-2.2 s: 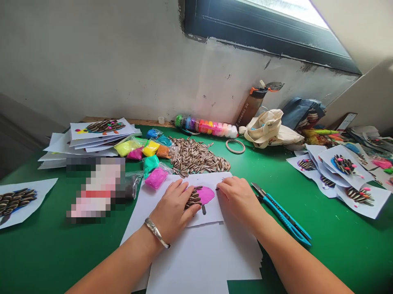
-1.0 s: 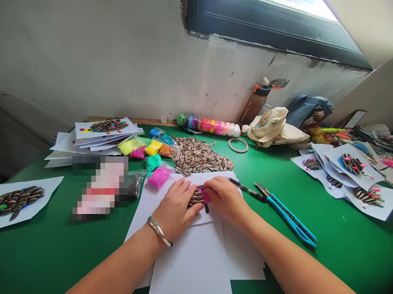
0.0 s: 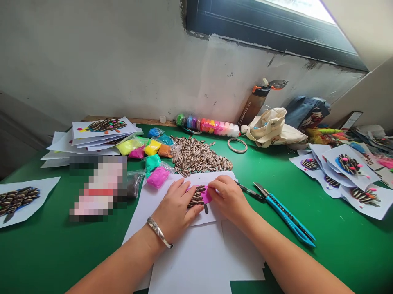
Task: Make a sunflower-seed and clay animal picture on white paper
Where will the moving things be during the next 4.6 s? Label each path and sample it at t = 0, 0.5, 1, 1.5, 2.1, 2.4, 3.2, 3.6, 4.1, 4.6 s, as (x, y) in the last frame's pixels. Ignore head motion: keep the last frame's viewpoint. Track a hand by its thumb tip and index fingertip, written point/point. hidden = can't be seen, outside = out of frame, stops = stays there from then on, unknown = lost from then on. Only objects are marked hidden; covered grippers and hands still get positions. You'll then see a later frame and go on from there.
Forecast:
striped sunflower seed: hidden hidden hidden hidden (212, 190) (209, 189) (202, 191) stops
right hand: (210, 188)/(207, 193) (208, 188)/(207, 197) (220, 171)/(215, 174) (214, 169)/(213, 173) (215, 187)/(215, 192) (212, 191)/(211, 191) (208, 193)/(204, 197) (207, 194)/(204, 197) (206, 194)/(201, 198) (211, 191)/(209, 196)

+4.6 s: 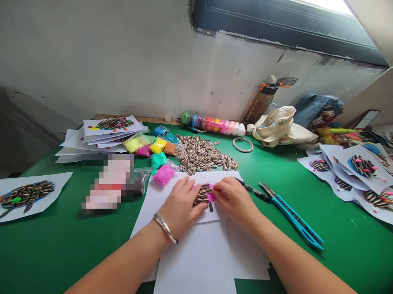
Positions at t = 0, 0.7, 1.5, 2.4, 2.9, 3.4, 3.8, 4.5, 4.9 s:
right hand: (216, 190)/(214, 194) (216, 189)/(213, 194) (214, 189)/(212, 195) (222, 165)/(219, 170) (215, 192)/(212, 195) (214, 192)/(213, 198) (214, 192)/(212, 196) (214, 192)/(215, 200) (217, 193)/(216, 200)

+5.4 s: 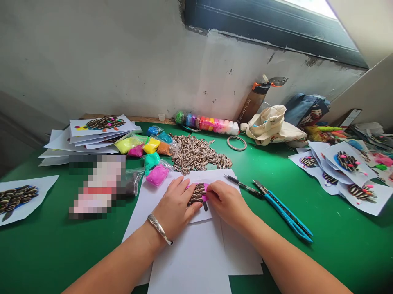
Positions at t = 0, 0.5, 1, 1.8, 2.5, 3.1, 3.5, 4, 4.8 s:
left hand: (199, 202)/(196, 185) (198, 202)/(196, 185) (194, 194)/(196, 184) (182, 181)/(186, 175) (182, 183)/(187, 178) (192, 201)/(198, 186) stops
right hand: (211, 192)/(210, 199) (208, 193)/(208, 199) (223, 167)/(216, 171) (224, 162)/(220, 165) (212, 194)/(208, 198) (210, 194)/(209, 201) (208, 195)/(208, 201) (212, 194)/(214, 202) (213, 196)/(211, 199)

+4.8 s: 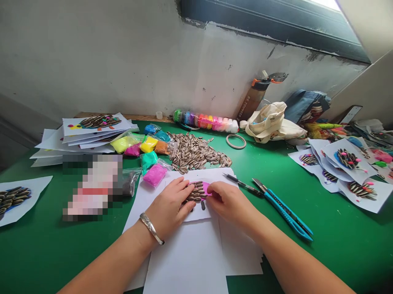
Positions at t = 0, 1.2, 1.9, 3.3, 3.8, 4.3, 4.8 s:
right hand: (212, 196)/(210, 199) (208, 194)/(205, 198) (211, 194)/(207, 198) (221, 162)/(215, 164) (213, 199)/(208, 203) stops

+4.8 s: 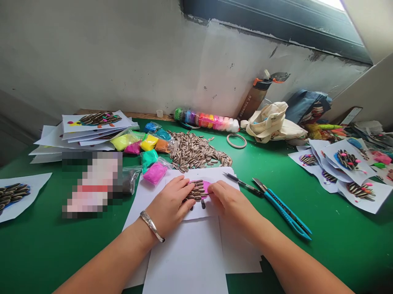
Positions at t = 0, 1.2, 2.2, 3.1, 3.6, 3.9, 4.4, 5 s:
right hand: (214, 196)/(210, 199) (213, 199)/(208, 202) (210, 199)/(203, 199) (209, 198)/(208, 203) (211, 202)/(200, 201) (207, 203)/(199, 200) (208, 204)/(197, 202) (212, 201)/(200, 202)

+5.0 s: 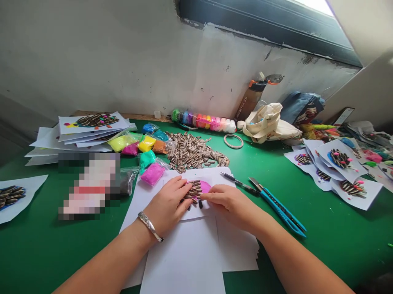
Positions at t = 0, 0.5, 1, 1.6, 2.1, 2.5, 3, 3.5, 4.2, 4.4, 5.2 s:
right hand: (210, 201)/(198, 202) (206, 204)/(197, 204) (198, 198)/(197, 201) (202, 195)/(202, 204) (202, 197)/(197, 201) (201, 197)/(194, 201) (199, 196)/(198, 203) (204, 195)/(202, 201) (209, 194)/(200, 193) (211, 193)/(203, 196) (215, 187)/(207, 187)

